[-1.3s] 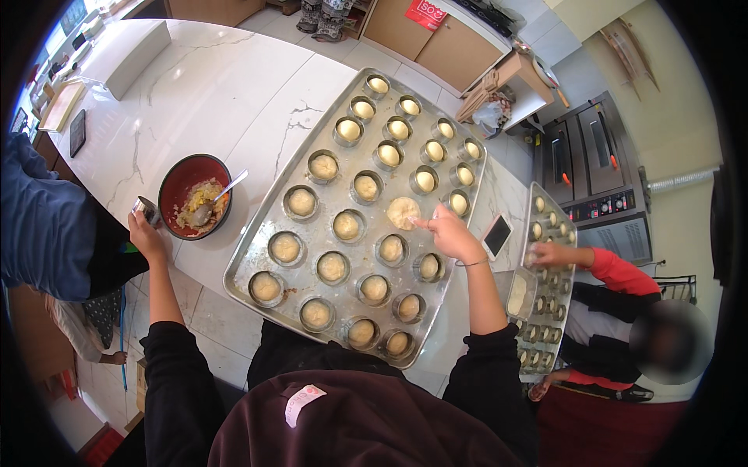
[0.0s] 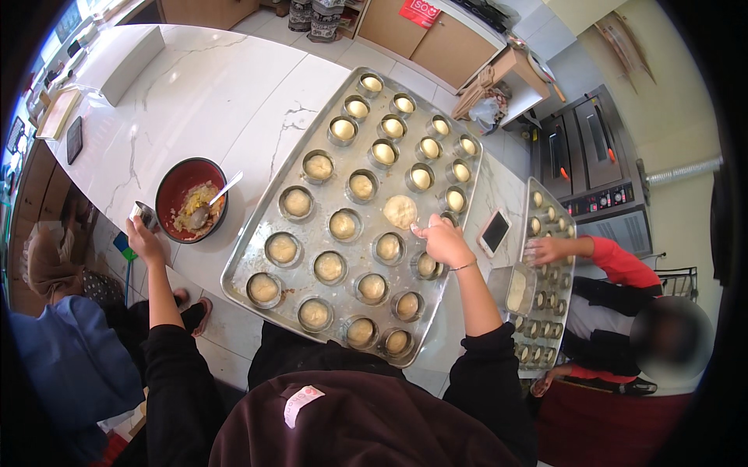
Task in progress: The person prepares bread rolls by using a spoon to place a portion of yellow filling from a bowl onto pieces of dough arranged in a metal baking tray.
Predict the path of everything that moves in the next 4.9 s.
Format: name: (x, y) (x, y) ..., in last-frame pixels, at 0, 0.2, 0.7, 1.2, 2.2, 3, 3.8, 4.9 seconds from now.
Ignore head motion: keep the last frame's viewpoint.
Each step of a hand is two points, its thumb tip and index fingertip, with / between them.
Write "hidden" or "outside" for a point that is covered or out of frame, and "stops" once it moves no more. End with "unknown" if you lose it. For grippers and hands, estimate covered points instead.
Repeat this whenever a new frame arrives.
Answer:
right hand: (432, 240)/(413, 233) (436, 236)/(413, 226) (421, 241)/(397, 234) (432, 240)/(416, 230) (401, 217)/(394, 214) (407, 221)/(413, 199) (408, 233)/(391, 211) (393, 211)/(398, 198)

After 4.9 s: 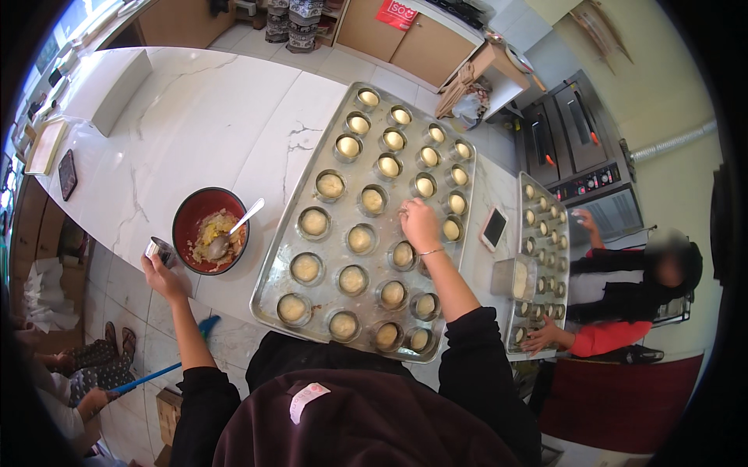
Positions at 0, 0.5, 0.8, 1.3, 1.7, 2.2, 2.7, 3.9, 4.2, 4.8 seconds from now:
metal ring mold: (159, 251) (158, 252) (158, 253) (158, 250) (158, 250) (166, 307) (326, 434) (342, 431) (346, 436) (330, 432)
left hand: (151, 257)/(154, 251) (151, 257)/(153, 251) (151, 257)/(153, 251) (150, 255)/(153, 251) (153, 255)/(155, 251) (156, 319)/(160, 304) (314, 438)/(314, 437) (336, 433)/(332, 436) (340, 436)/(335, 438) (327, 433)/(315, 433)
right hand: (398, 219)/(401, 206) (414, 231)/(400, 210) (415, 226)/(398, 213) (411, 227)/(412, 199) (398, 225)/(403, 207) (414, 223)/(415, 199) (497, 262)/(499, 230) (493, 289)/(494, 260) (493, 288)/(494, 261) (494, 278)/(492, 257)

